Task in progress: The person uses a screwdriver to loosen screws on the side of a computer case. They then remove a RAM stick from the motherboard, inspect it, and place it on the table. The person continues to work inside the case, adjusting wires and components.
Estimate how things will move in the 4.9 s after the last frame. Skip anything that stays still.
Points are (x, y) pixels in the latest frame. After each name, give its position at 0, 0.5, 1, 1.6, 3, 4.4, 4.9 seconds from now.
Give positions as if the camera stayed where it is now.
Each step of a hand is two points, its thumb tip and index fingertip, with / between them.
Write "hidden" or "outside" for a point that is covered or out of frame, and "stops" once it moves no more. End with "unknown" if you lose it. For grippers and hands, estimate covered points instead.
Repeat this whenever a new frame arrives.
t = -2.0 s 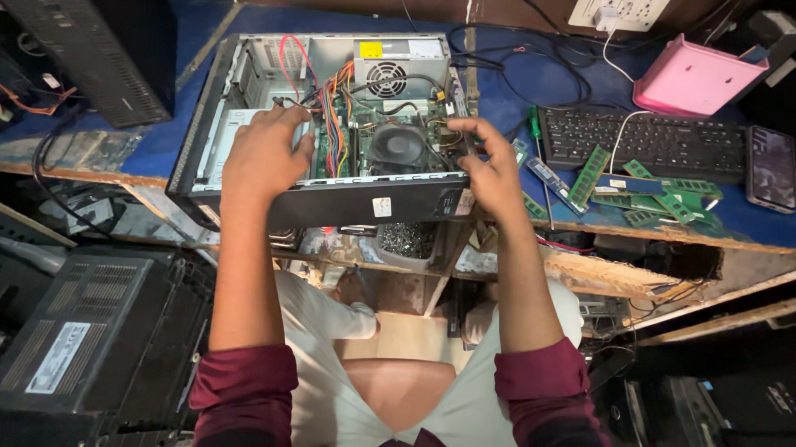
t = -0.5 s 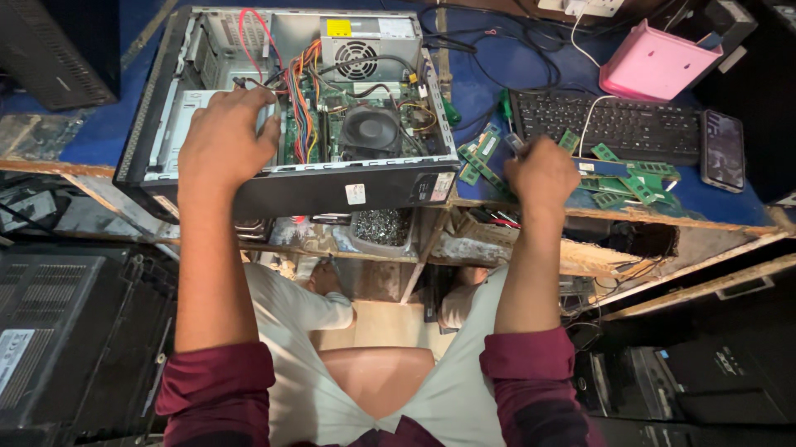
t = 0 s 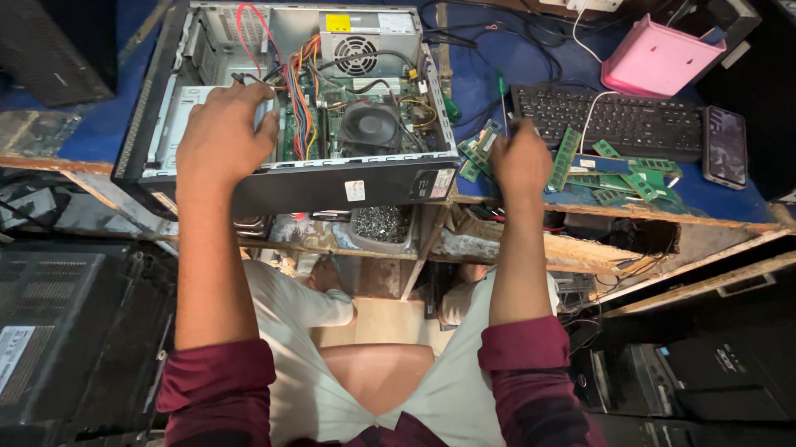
green-handled screwdriver: (506, 128) (505, 62) (486, 118) (487, 119) (482, 120) (481, 125) (479, 126)
right hand: (503, 139)/(514, 128) (508, 106)/(495, 104) (441, 112)/(434, 108) (426, 115)/(420, 117) (420, 117)/(416, 119) stops

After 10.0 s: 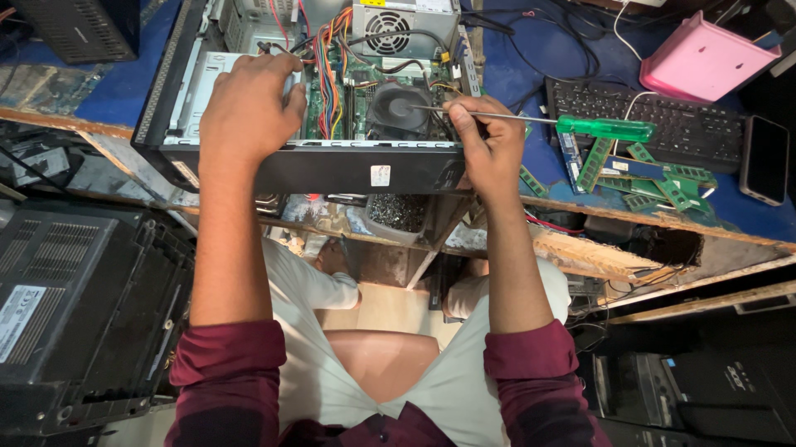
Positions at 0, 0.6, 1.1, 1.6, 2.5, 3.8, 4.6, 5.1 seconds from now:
green-handled screwdriver: (532, 119) (557, 100) (534, 126) (536, 121) (534, 120) (537, 118) stops

